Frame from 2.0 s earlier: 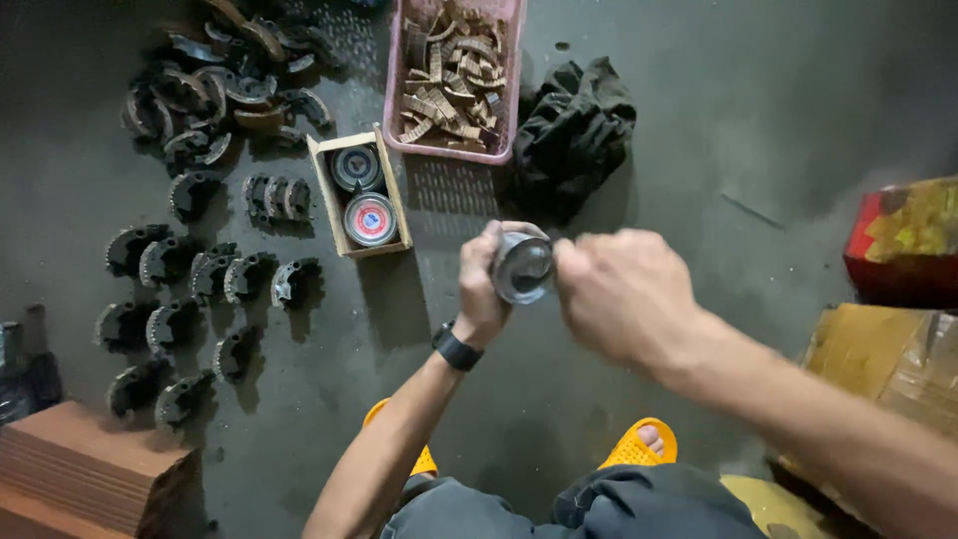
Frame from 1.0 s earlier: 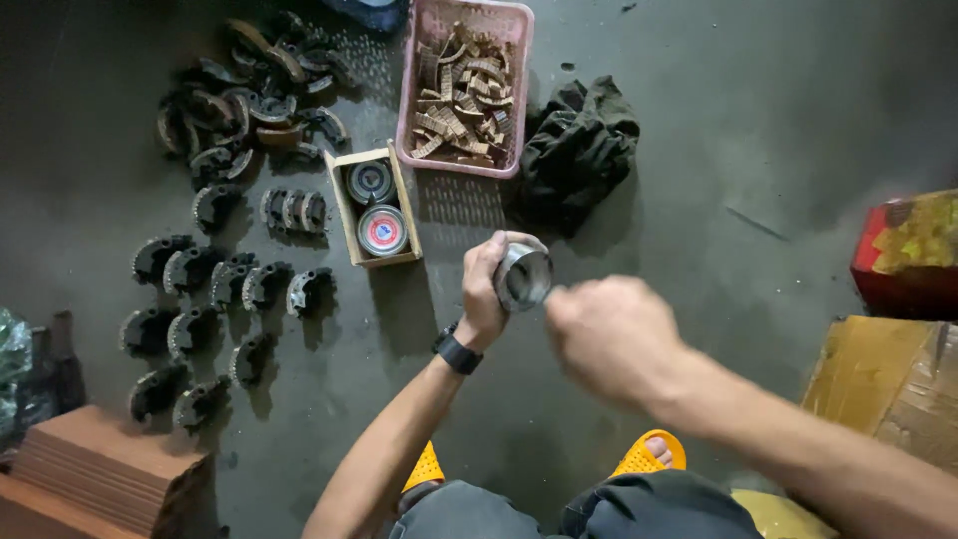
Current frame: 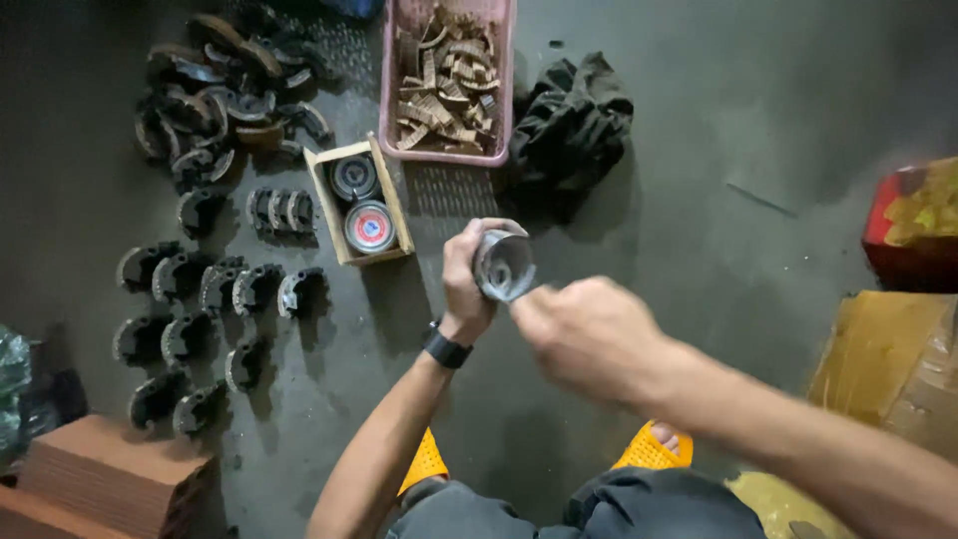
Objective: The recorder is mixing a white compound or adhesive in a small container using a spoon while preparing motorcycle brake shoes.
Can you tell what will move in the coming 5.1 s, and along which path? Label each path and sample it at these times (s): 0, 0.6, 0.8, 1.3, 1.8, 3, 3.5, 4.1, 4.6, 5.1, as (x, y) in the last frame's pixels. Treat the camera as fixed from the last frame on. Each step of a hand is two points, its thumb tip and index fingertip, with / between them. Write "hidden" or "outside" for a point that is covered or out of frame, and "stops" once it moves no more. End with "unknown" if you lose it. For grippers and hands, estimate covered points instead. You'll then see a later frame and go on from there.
small metal cup: (503, 265) (501, 266) (508, 266) (520, 274) (509, 257) (512, 277) (508, 264) (503, 255) (510, 255) (489, 261)
metal spoon: (509, 295) (517, 285) (516, 283) (535, 269) (527, 252) (531, 265) (537, 248) (531, 268) (515, 264) (503, 288)
left hand: (472, 222)/(515, 228) (468, 230)/(512, 237) (476, 229)/(517, 238) (492, 232)/(529, 244) (471, 232)/(513, 223) (489, 235)/(528, 246) (475, 246)/(501, 230) (470, 229)/(508, 222) (477, 230)/(514, 225) (462, 244)/(498, 229)
right hand: (557, 312)/(562, 302) (558, 311)/(560, 303) (550, 316)/(554, 306) (571, 279)/(572, 267) (543, 265)/(548, 258) (565, 287)/(569, 269) (549, 265)/(555, 261) (550, 283)/(555, 287) (547, 301)/(552, 290) (529, 306)/(530, 308)

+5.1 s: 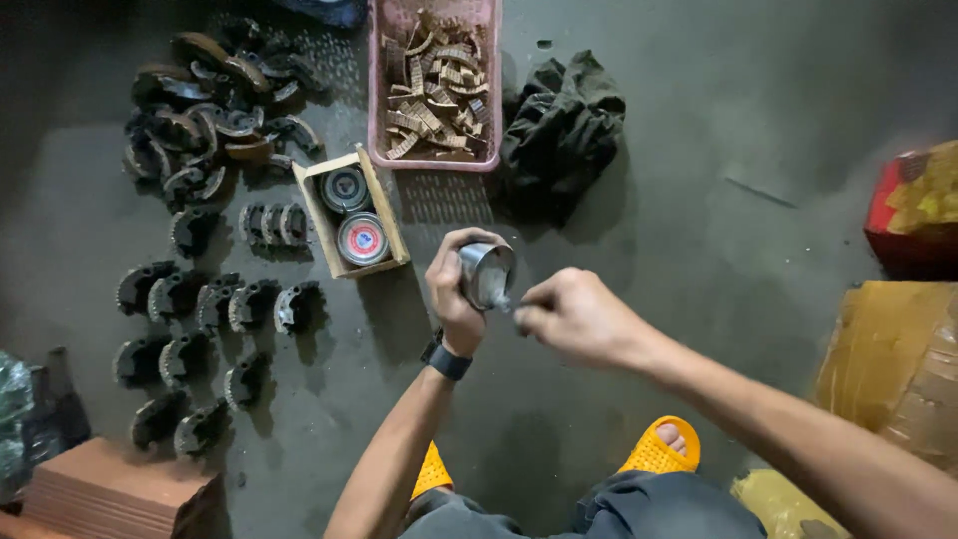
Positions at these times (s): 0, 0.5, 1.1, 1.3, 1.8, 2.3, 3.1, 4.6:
small metal cup: (485, 274) (508, 282) (504, 275) (504, 276) (506, 281) (504, 276) (512, 284) (507, 287)
metal spoon: (501, 301) (514, 284) (504, 299) (525, 269) (513, 278) (500, 276) (529, 280) (510, 281)
left hand: (457, 259)/(493, 241) (476, 252)/(518, 250) (474, 250)/(516, 248) (473, 246)/(513, 246) (478, 250)/(520, 250) (472, 246)/(514, 249) (480, 254)/(518, 257) (479, 254)/(517, 261)
right hand: (528, 318)/(530, 319) (541, 310)/(545, 304) (540, 325)/(546, 317) (554, 309)/(563, 306) (535, 310)/(546, 305) (522, 311)/(536, 311) (557, 312)/(560, 303) (543, 320)/(547, 312)

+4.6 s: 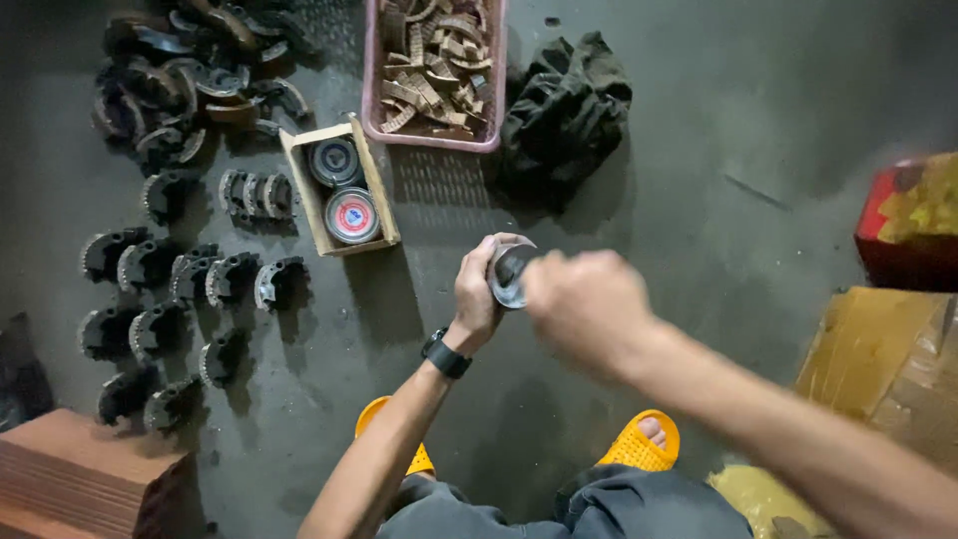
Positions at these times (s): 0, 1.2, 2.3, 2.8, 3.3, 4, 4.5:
metal spoon: (518, 268) (539, 261) (518, 302) (518, 287) (518, 314) (531, 288) (531, 289)
left hand: (485, 239)/(524, 248) (476, 242)/(515, 238) (476, 264)/(504, 236) (470, 233)/(517, 242) (478, 263)/(512, 247) (481, 239)/(521, 248) (492, 251)/(527, 266)
right hand: (550, 309)/(555, 301) (557, 282)/(562, 277) (545, 300)/(548, 314) (556, 316)/(559, 301) (535, 320)/(540, 337) (557, 316)/(568, 314) (547, 307)/(557, 301)

